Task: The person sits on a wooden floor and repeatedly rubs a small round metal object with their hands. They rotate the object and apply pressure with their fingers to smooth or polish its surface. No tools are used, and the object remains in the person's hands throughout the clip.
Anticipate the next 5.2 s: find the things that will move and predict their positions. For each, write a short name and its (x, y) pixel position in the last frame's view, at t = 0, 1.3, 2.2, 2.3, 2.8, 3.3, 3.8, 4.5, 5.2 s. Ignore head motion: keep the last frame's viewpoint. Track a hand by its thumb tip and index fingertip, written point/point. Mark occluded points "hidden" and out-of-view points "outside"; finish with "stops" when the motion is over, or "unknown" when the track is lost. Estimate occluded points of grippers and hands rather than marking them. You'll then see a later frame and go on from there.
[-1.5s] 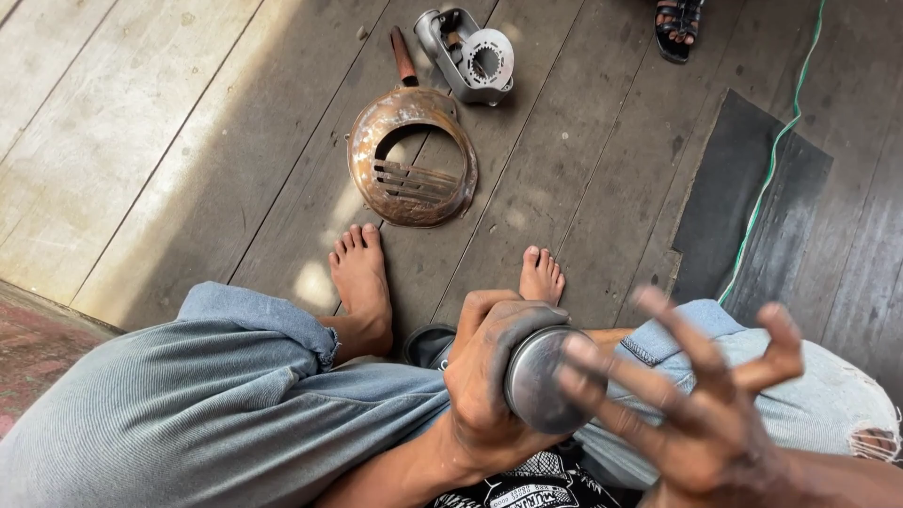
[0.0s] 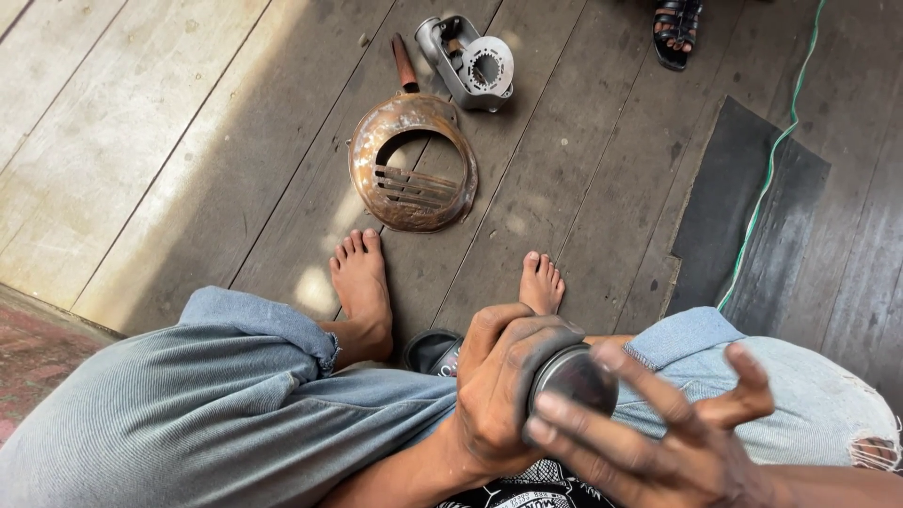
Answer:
silver metal piston: (570, 392) (550, 386) (535, 385) (534, 380) (532, 382) (541, 377) (552, 384) (558, 387) (563, 394)
left hand: (578, 379)/(570, 335) (590, 412)/(555, 334) (562, 378)/(541, 329) (610, 408)/(543, 325) (579, 381)/(544, 329) (615, 401)/(551, 323) (572, 411)/(553, 333) (588, 416)/(561, 333) (575, 438)/(557, 338)
right hand: (594, 415)/(538, 427) outside/(565, 403) (609, 435)/(548, 441) outside/(577, 385) (606, 437)/(546, 441) outside/(582, 372) (576, 434)/(538, 437) outside/(556, 388) (606, 428)/(549, 417)

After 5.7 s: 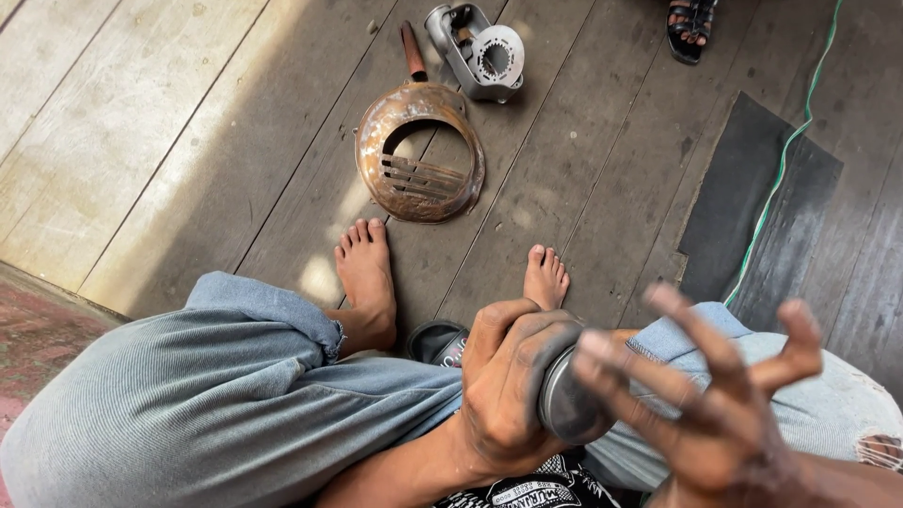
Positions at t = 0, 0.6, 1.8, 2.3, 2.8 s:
silver metal piston: (576, 395) (579, 389) (563, 379) (562, 379) (566, 386)
left hand: (605, 415)/(573, 330) (599, 420)/(582, 326) (586, 390)/(570, 334) (582, 414)/(570, 330) (623, 433)/(588, 331)
right hand: outside/(582, 364) outside/(575, 372) (616, 415)/(548, 440) (616, 343)/(565, 408) outside/(590, 382)

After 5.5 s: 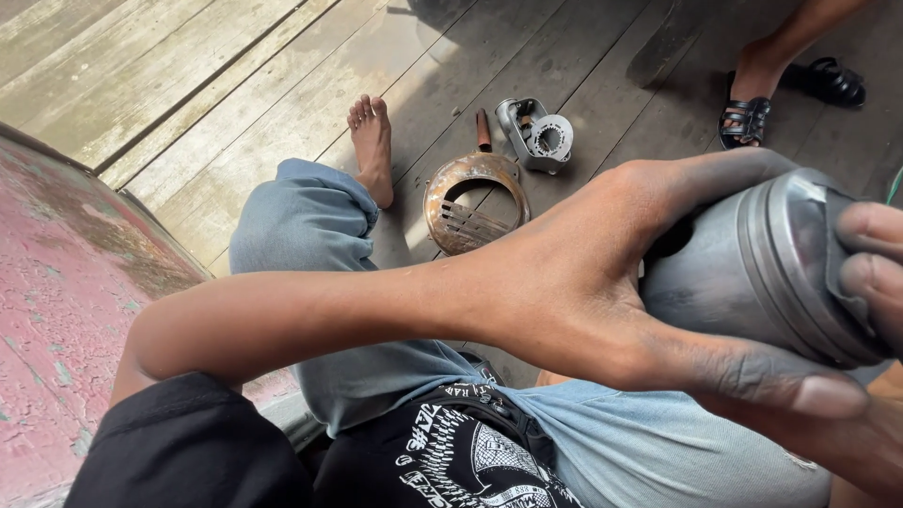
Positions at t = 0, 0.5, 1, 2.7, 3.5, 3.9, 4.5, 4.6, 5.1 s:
silver metal piston: (769, 268) (835, 228) (653, 231) (577, 177) (526, 260) (505, 274) (497, 223) (500, 239) (509, 244)
small dark gray sandpaper piece: hidden hidden hidden (593, 313) (536, 328) (526, 307) (509, 273) (512, 237) (524, 251)
left hand: (449, 149)/(494, 119) (822, 332)/(804, 233) (647, 279)/(680, 202) (582, 141)/(607, 185) (533, 281)/(554, 234) (516, 264)/(543, 268) (494, 225)/(524, 215) (519, 263)/(527, 212) (532, 270)/(536, 218)

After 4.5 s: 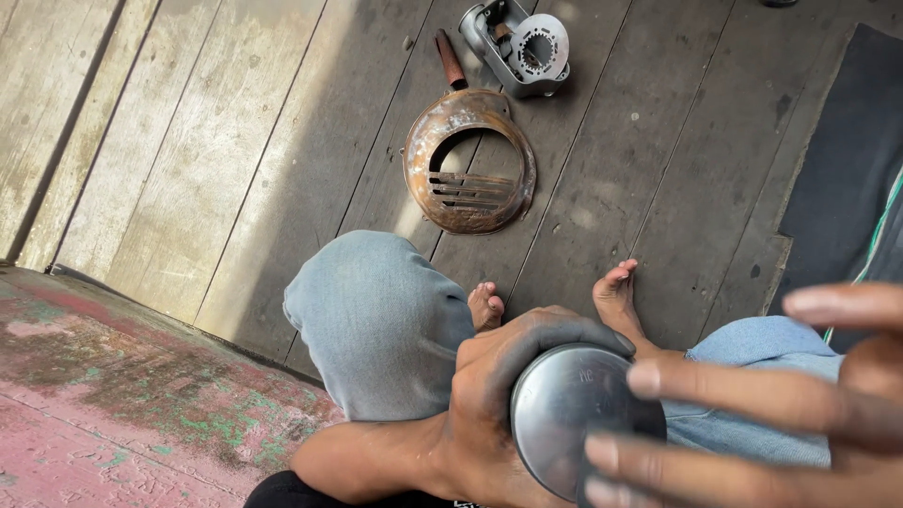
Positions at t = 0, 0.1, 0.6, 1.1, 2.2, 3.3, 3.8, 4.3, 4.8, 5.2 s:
silver metal piston: (586, 421) (583, 406) (594, 402) (602, 417) (600, 408) (613, 416) (626, 435) (628, 423) (630, 409) (618, 394)
small dark gray sandpaper piece: (607, 452) (608, 417) (621, 408) (631, 412) (642, 405) (643, 393) (653, 402) (646, 388) (649, 402) (648, 397)
left hand: (608, 494)/(607, 351) (633, 470)/(607, 336) (645, 449)/(628, 352) (656, 467)/(629, 352) (661, 435)/(613, 334) (680, 450)/(634, 342) (654, 443)/(646, 355) (651, 425)/(641, 354) (669, 438)/(656, 339) (665, 462)/(644, 326)
right hand: (666, 376)/(583, 422) (683, 444)/(588, 448) (687, 462)/(602, 412) (714, 496)/(628, 420) outside/(679, 366) outside/(640, 419) outside/(641, 432) outside/(631, 405) outside/(633, 412) outside/(634, 416)

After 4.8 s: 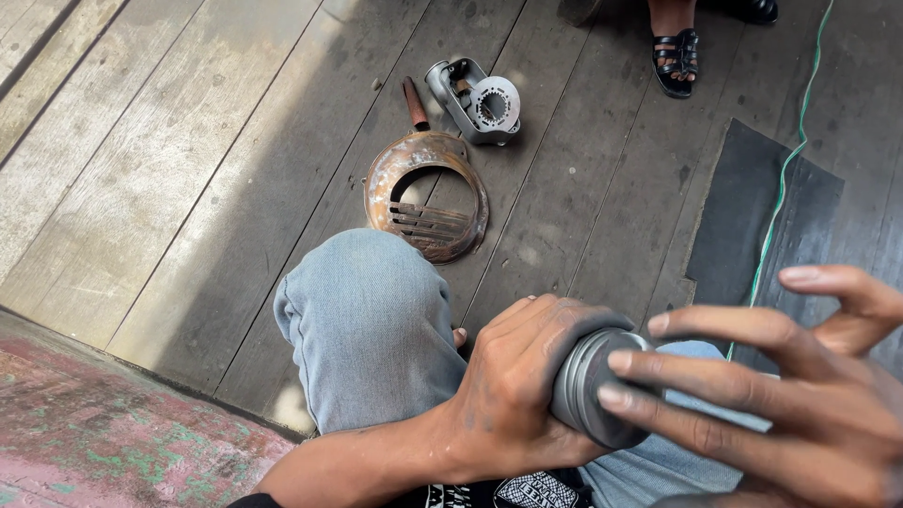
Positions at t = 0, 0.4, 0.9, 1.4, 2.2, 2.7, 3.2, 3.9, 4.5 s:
silver metal piston: (604, 387) (591, 379) (587, 383) (589, 385) (590, 378) (583, 354) (557, 333) (536, 302) (536, 299)
small dark gray sandpaper piece: (621, 375) (621, 369) (631, 379) (636, 422) (642, 386) (617, 371) (603, 334) (587, 316) (590, 322)
left hand: (636, 407)/(622, 327) (630, 435)/(611, 320) (628, 434)/(608, 326) (639, 453)/(612, 324) (624, 435)/(615, 320) (626, 404)/(603, 299) (597, 331)/(579, 286) (536, 281)/(556, 269) (539, 268)/(557, 269)
right hand: outside/(607, 388) outside/(609, 390) (731, 472)/(618, 412) (700, 494)/(616, 463) (754, 496)/(624, 420) (716, 430)/(605, 399) (658, 362)/(595, 362) (637, 303)/(585, 350) (607, 339)/(587, 335)

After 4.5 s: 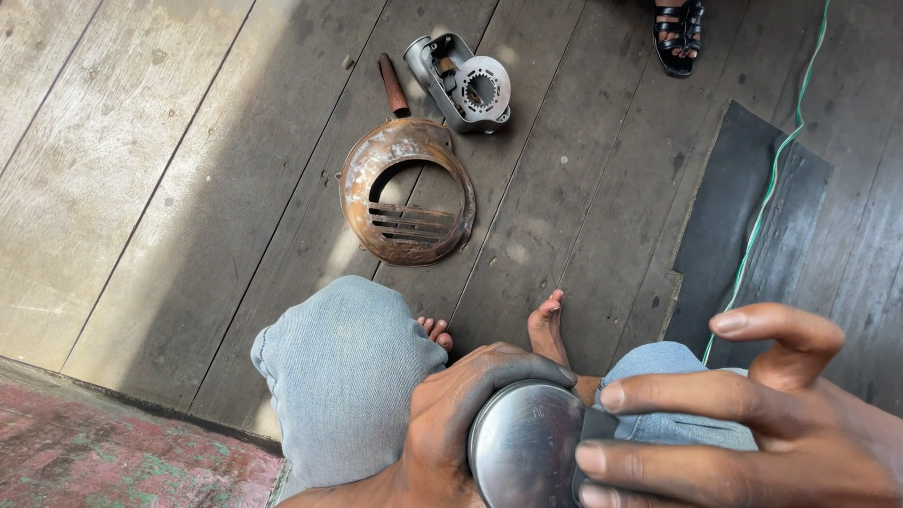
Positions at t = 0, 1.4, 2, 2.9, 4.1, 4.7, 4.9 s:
silver metal piston: (538, 450) (528, 441) (529, 439) (537, 445) (611, 505) (608, 483) (607, 477)
small dark gray sandpaper piece: (597, 452) (590, 435) (592, 432) (592, 479) outside (637, 493) outside
left hand: (545, 433)/(559, 386) (533, 437)/(548, 378) (547, 428)/(548, 372) (607, 503)/(560, 379) outside/(659, 433) outside/(651, 434) outside/(653, 439)
right hand: (616, 476)/(594, 472) (635, 470)/(586, 482) (637, 470)/(586, 475) outside/(583, 504) outside outside outside

